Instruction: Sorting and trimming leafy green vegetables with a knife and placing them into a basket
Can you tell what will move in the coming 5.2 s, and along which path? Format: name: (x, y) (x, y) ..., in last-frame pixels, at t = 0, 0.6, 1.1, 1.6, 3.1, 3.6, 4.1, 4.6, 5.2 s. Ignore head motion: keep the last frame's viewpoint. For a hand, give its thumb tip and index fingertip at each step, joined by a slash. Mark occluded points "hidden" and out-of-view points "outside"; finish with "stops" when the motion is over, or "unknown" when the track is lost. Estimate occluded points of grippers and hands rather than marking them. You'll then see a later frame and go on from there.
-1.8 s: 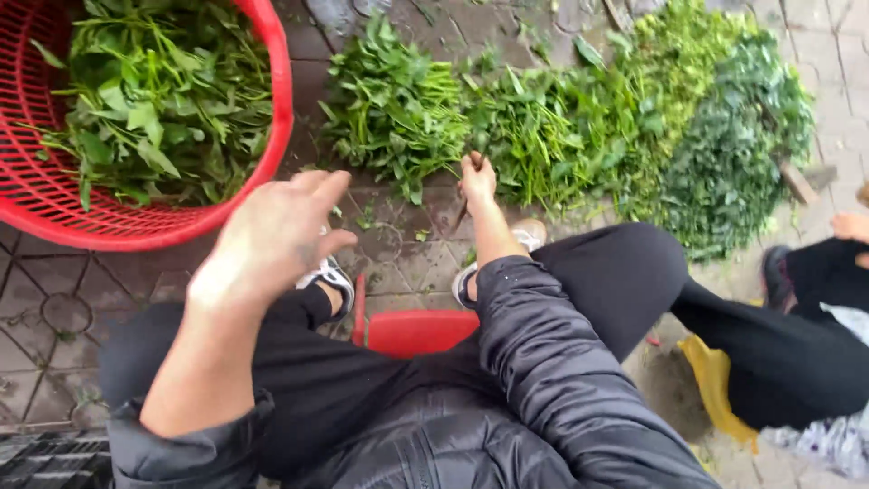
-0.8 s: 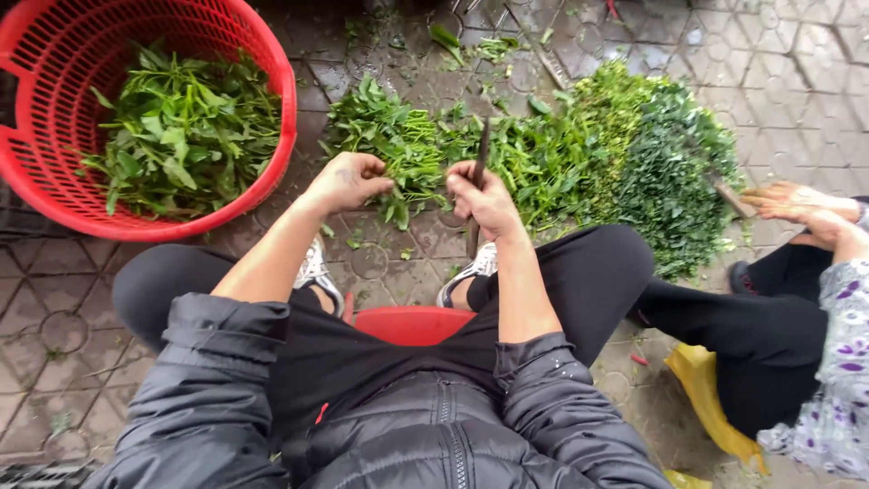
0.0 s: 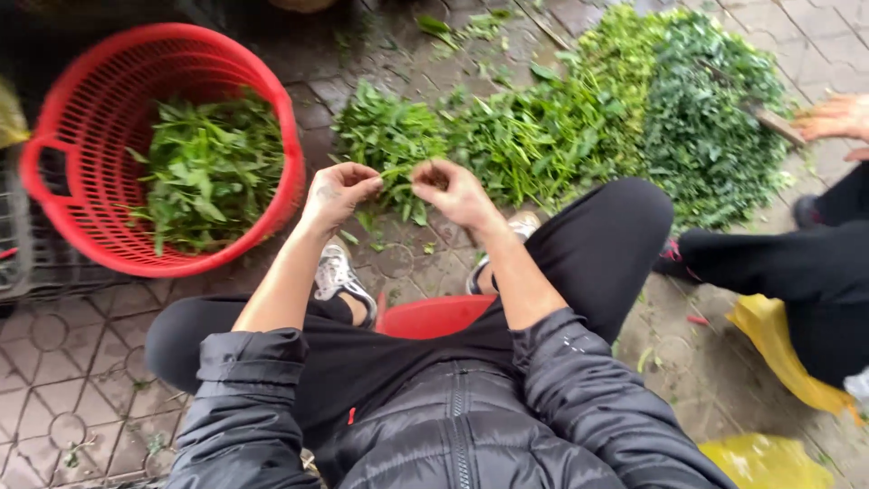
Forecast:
knife with wooden handle: (451, 201) (446, 176) (439, 194) (478, 189) (459, 192) (474, 226) (458, 180) (464, 170) (466, 173)
leafy green sprig: (398, 182) (409, 187) (407, 169) (341, 145) hidden hidden hidden hidden hidden
leafy green sprig: hidden hidden hidden hidden (418, 182) (248, 135) hidden hidden hidden
left hand: (383, 183)/(378, 175) (403, 193)/(398, 182) (401, 164)/(393, 149) (337, 157)/(333, 142) (423, 181)/(424, 182) (236, 149)/(216, 119) (301, 161)/(292, 131) (391, 193)/(393, 172) (409, 171)/(406, 173)
right hand: (410, 188)/(411, 176) (418, 173)/(418, 164) (432, 163)/(421, 157) (513, 132)/(484, 146) (458, 132)/(457, 139) (471, 191)/(469, 188) (441, 181)/(443, 179) (443, 165)/(445, 167) (437, 159)/(441, 169)

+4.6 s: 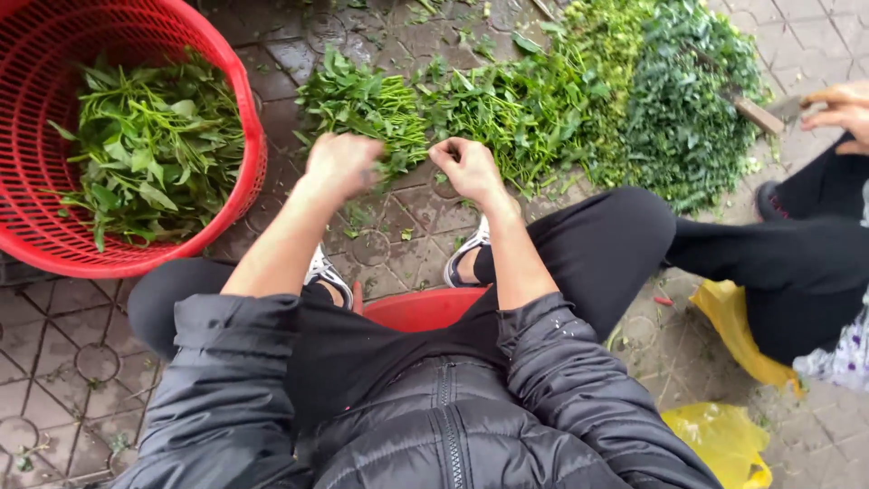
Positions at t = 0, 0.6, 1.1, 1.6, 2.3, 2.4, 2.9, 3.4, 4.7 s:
knife with wooden handle: (455, 158) (459, 163) (432, 188) (390, 198) (452, 171) (464, 169) (448, 182) (433, 189) (373, 181)
leafy green sprig: hidden hidden hidden hidden (405, 155) (404, 137) (358, 145) hidden hidden
left hand: (374, 179)/(376, 157) (398, 160)/(394, 162) (378, 176)/(373, 188) (149, 154)/(76, 116) (383, 155)/(385, 156) (378, 139)/(373, 139) (330, 157)/(312, 158) (244, 177)/(203, 130) (343, 163)/(338, 175)
right hand: (432, 151)/(434, 153) (428, 147)/(431, 158) (432, 122)/(428, 134) (383, 202)/(384, 185) (429, 142)/(412, 148) (483, 119)/(446, 131) (478, 122)/(464, 133) (426, 142)/(431, 140) (368, 129)/(368, 145)

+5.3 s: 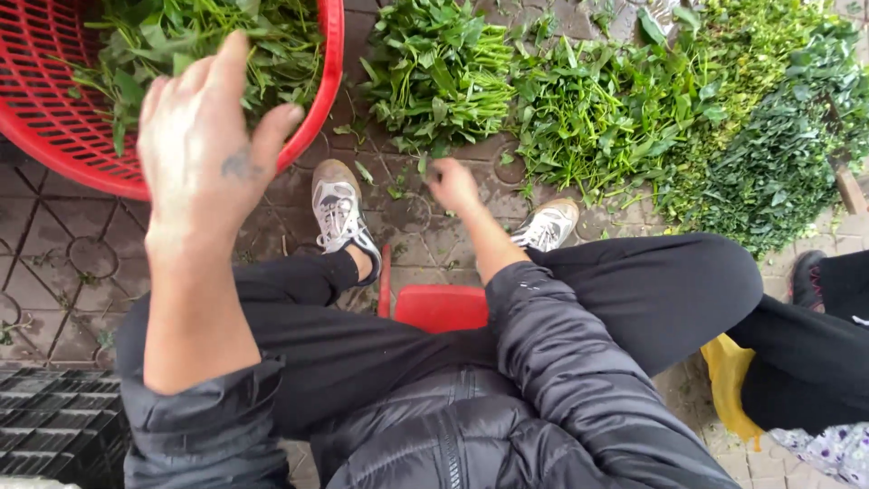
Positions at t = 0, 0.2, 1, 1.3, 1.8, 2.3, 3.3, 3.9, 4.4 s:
knife with wooden handle: (434, 177) (496, 158) (545, 205) (538, 205) (491, 183) (475, 188) (479, 69) (506, 128) (531, 137)
leafy green sprig: hidden hidden hidden (412, 80) (410, 71) (406, 135) (250, 23) hidden hidden
leafy green sprig: hidden hidden hidden hidden hidden hidden hidden (437, 124) (476, 139)
left hand: (295, 108)/(237, 35) (348, 99)/(313, 34) (414, 85)/(394, 62) (405, 101)/(403, 98) (379, 98)/(380, 91) (391, 136)/(393, 131) (306, 142)/(269, 79) (369, 164)/(358, 97) (474, 142)/(461, 135)
right hand: (428, 175)/(429, 169) (483, 161)/(488, 158) (598, 157)/(587, 160) (573, 146)/(533, 172) (517, 123)/(496, 130) (488, 147)/(442, 127) (477, 57)/(471, 45) (467, 126)/(473, 116) (481, 145)/(478, 131)

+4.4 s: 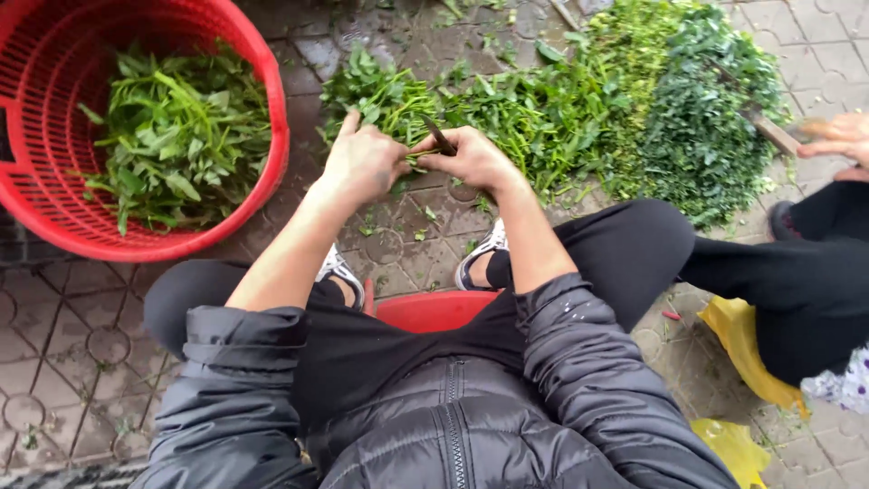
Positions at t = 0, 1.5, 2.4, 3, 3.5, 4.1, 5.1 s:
knife with wooden handle: (448, 149) (449, 203) (447, 187) (448, 199) (447, 177) (402, 166) (474, 170)
leafy green sprig: hidden (383, 137) (412, 180) hidden hidden hidden hidden
leafy green sprig: hidden hidden hidden (394, 112) (383, 124) (346, 172) (398, 166)
left hand: (407, 167)/(396, 165) (386, 149)/(377, 143) (401, 188)/(398, 186) (380, 119)/(375, 119) (360, 115)/(358, 116) (333, 152)/(338, 156) (392, 162)/(394, 170)
right hand: (409, 165)/(405, 155) (458, 163)/(440, 177) (462, 129)/(456, 140) (463, 156)/(448, 167) (456, 134)/(441, 136) (379, 170)/(382, 160) (511, 104)/(498, 106)

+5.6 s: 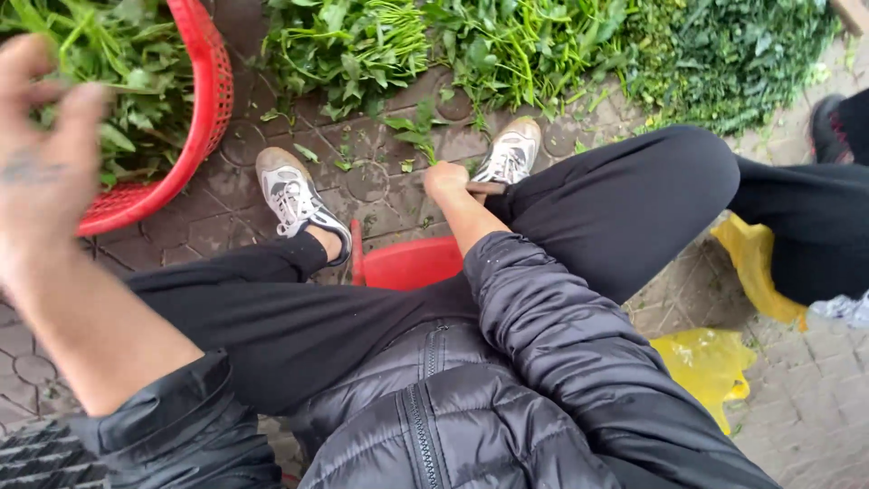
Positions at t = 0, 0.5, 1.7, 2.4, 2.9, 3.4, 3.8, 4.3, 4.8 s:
knife with wooden handle: (468, 186) (450, 100) (458, 128) (444, 122) (466, 76) (445, 111) (491, 118) (431, 127) (414, 112)
leafy green sprig: (418, 136) (395, 88) (101, 54) hidden hidden hidden hidden hidden hidden
leafy green sprig: hidden hidden hidden hidden (383, 74) (400, 63) (353, 80) (388, 77) hidden
left hand: (95, 88)/(51, 51) (338, 87)/(366, 67) (148, 85)/(59, 12) (212, 144)/(181, 71) (354, 87)/(354, 82) (384, 86)/(383, 81) (349, 70)/(341, 72) (367, 74)/(356, 80) (95, 85)/outside
right hand: (437, 186)/(437, 182) (435, 115)/(440, 99) (481, 64)/(470, 67) (425, 90)/(434, 85) (431, 55)/(436, 40) (420, 56)/(417, 51) (503, 50)/(497, 55) (447, 40)/(427, 45) (396, 44)/(402, 40)

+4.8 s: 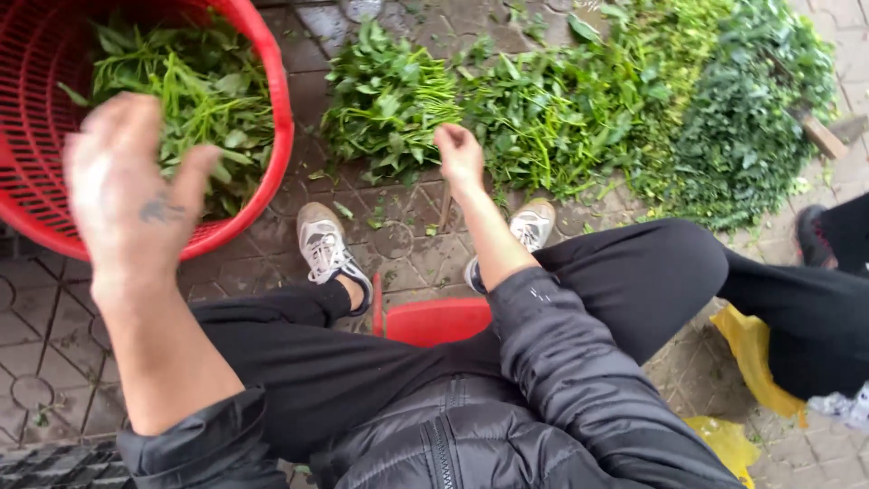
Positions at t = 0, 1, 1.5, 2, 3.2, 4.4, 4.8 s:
knife with wooden handle: (447, 183) (482, 204) (502, 184) (459, 176) (496, 185) (475, 155) (485, 173)
leafy green sprig: hidden (421, 118) (327, 135) hidden hidden hidden hidden
leafy green sprig: hidden hidden hidden hidden hidden (408, 161) (418, 186)
left hand: (211, 145)/(151, 99) (409, 121)/(405, 123) (285, 158)/(279, 162) (283, 177)/(254, 124) (337, 176)/(333, 182) (348, 148)/(348, 113) (384, 161)/(383, 140)
right hand: (439, 128)/(443, 124) (483, 141)/(469, 140) (545, 137)/(522, 152) (446, 131)/(449, 134) (548, 128)/(526, 140) (452, 154)/(452, 146) (450, 151)/(453, 151)

